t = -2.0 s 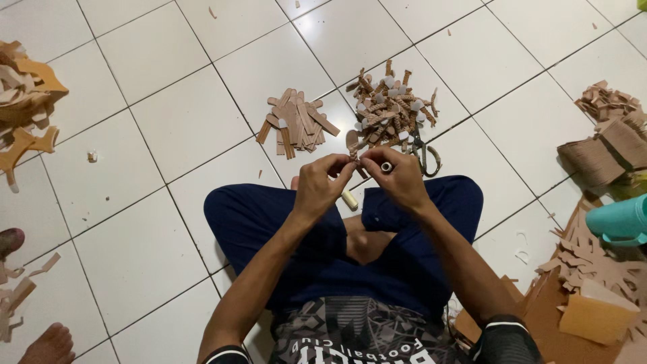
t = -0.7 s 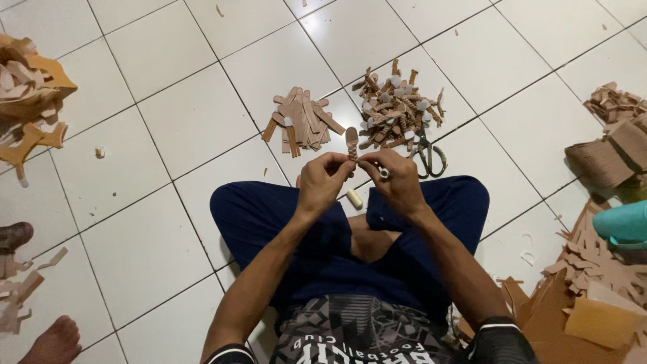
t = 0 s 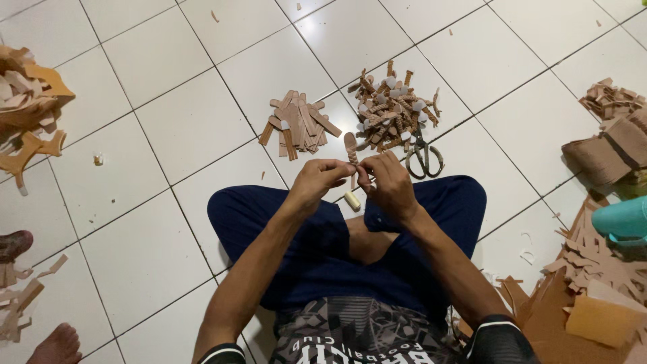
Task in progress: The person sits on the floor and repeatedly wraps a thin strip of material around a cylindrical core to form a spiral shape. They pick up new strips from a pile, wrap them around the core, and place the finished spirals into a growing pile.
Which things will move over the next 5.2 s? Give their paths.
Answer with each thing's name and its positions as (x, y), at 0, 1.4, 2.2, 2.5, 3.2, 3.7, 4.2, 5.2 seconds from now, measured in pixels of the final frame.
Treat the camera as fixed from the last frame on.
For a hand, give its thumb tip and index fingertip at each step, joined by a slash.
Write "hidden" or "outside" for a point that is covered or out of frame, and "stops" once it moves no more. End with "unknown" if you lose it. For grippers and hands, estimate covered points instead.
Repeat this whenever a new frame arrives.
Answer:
tan braided strip with rounded tab: (352, 155) (376, 115) (365, 122) (362, 118) (413, 92) (404, 80) (389, 106) (388, 102)
small white tube: (372, 182) (402, 135) (390, 138) (398, 144) (444, 128) (444, 110) (427, 131) (435, 130)
left hand: (349, 169)/(353, 173) (372, 130)/(368, 124) (359, 145)/(359, 142) (363, 135)/(362, 132) (417, 107)/(416, 118) (405, 104)/(398, 88) (395, 126)/(392, 121) (395, 122)/(395, 118)
right hand: (358, 170)/(363, 165) (381, 130)/(379, 134) (362, 128)/(356, 129) (373, 133)/(375, 127) (425, 108)/(431, 101) (416, 103)/(410, 102) (401, 125)/(400, 121) (405, 123)/(409, 106)

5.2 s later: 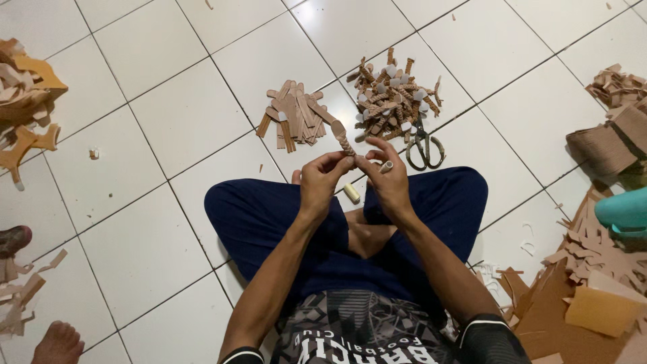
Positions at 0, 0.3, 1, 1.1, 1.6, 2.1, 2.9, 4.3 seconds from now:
tan braided strip with rounded tab: (344, 141) (333, 154) (351, 139) (354, 131) (349, 126) (340, 138) (351, 113) (361, 154)
small white tube: (386, 167) (379, 177) (381, 170) (387, 160) (380, 157) (381, 159) (396, 133) (386, 167)
left hand: (349, 160)/(352, 154) (340, 175)/(342, 167) (358, 152)/(365, 162) (361, 146)/(365, 155) (347, 149)/(348, 136) (347, 160)/(349, 153) (363, 130)/(364, 127) (354, 158)/(352, 157)
right hand: (358, 160)/(364, 143) (348, 175)/(345, 171) (364, 155)/(368, 148) (369, 144)/(373, 140) (355, 150)/(353, 145) (354, 155)/(352, 154) (372, 126)/(369, 128) (372, 154)/(373, 148)

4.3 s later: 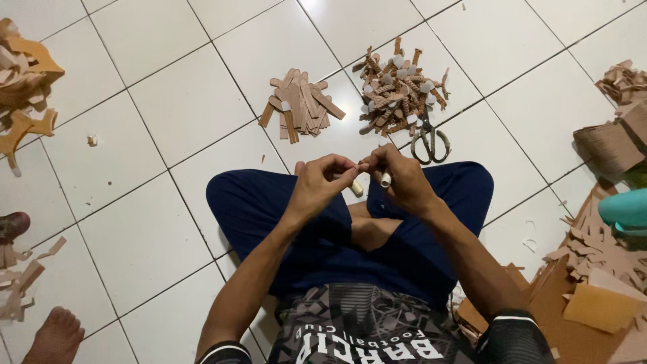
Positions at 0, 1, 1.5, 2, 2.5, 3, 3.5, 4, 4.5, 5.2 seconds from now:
tan braided strip with rounded tab: (362, 166) (363, 153) (347, 138) (334, 149) (361, 191) (357, 162) (349, 172) (346, 147) (345, 167) (345, 170)
small white tube: (386, 180) (390, 167) (386, 165) (387, 191) (381, 190) (386, 184) (372, 188) (369, 170) (354, 166) (358, 182)
left hand: (355, 170)/(354, 169) (363, 152)/(363, 148) (344, 137)/(351, 136) (330, 147)/(336, 150) (369, 195)/(367, 189) (359, 165)/(358, 160) (358, 187)/(358, 169) (348, 150)/(329, 117) (360, 180)/(360, 138) (360, 176)/(352, 131)
right hand: (373, 166)/(374, 161) (374, 167)/(373, 160) (364, 155)/(363, 150) (365, 178)/(364, 173) (367, 181)/(366, 171) (368, 175)/(365, 170) (356, 182)/(368, 184) (366, 170)/(361, 173) (360, 172)/(361, 160) (358, 188)/(351, 173)

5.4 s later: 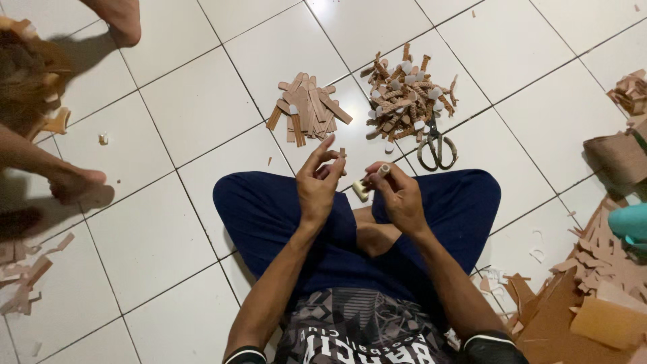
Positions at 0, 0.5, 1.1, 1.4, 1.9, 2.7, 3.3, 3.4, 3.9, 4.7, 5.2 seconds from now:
tan braided strip with rounded tab: (342, 157) (343, 156) (301, 147) (365, 144) hidden hidden hidden hidden hidden hidden hidden
tan slit strip with rounded tab: hidden hidden hidden hidden hidden (352, 184) (345, 192) (345, 192) (342, 197) (347, 194) (340, 187)
small white tube: (382, 171) (396, 187) (358, 208) (382, 152) (378, 161) (371, 176) (366, 183) (366, 183) (363, 191) stops
left hand: (343, 161)/(332, 136) (345, 159)/(333, 165) (317, 139)/(310, 139) (354, 140)/(347, 133) (334, 102)/(318, 86) (350, 176)/(347, 175) (343, 186)/(345, 182) (342, 188)/(344, 184) (340, 195)/(338, 192) (344, 196)/(344, 193) (340, 187)/(340, 186)
right hand: (373, 175)/(367, 169) (392, 181)/(376, 192) (351, 199)/(346, 197) (366, 148)/(362, 146) (380, 150)/(373, 169) (358, 177)/(357, 175) (351, 185)/(349, 184) (351, 185)/(349, 185) (349, 190)/(348, 190) (349, 185)/(348, 184) (349, 189)/(348, 182)

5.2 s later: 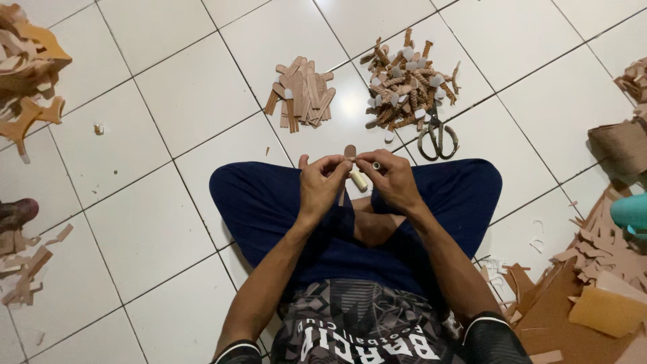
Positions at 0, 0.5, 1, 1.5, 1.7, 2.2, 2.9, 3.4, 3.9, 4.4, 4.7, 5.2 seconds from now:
tan slit strip with rounded tab: (350, 164) (355, 157) (359, 152) (361, 158) (358, 151) (355, 151) (353, 159) (349, 157) stops
small white tube: (376, 166) (382, 163) (382, 155) (386, 158) (384, 158) (379, 166) (381, 168) (383, 169) (392, 161) (380, 159) (381, 164) (376, 168)
left hand: (350, 164)/(349, 163) (357, 158)/(356, 157) (354, 147)/(356, 149) (352, 157)/(355, 149) (352, 157)/(355, 152) (349, 154)/(352, 149) (352, 166)/(350, 165) (349, 165)/(348, 164) (345, 161)/(343, 156) (349, 155)/(346, 153) (351, 159)/(351, 158) (346, 155)/(347, 155)
right hand: (359, 165)/(358, 158) (364, 158)/(364, 153) (364, 151)/(372, 145) (365, 152)/(361, 151) (363, 151)/(361, 150) (358, 160)/(359, 150) (356, 159)/(361, 153) (356, 164)/(355, 155) (368, 157)/(366, 148) (357, 154)/(352, 158) (357, 154)/(356, 154) (352, 161)/(349, 156)

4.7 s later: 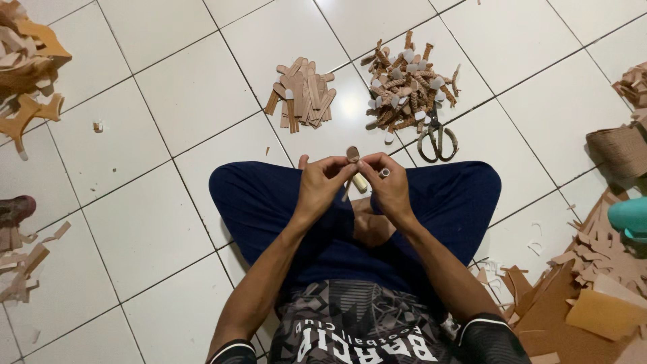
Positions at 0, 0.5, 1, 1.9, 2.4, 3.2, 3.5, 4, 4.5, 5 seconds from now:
tan slit strip with rounded tab: (352, 165) (352, 160) (354, 161) (356, 161) (358, 161) (353, 163) (349, 163) (352, 153) stops

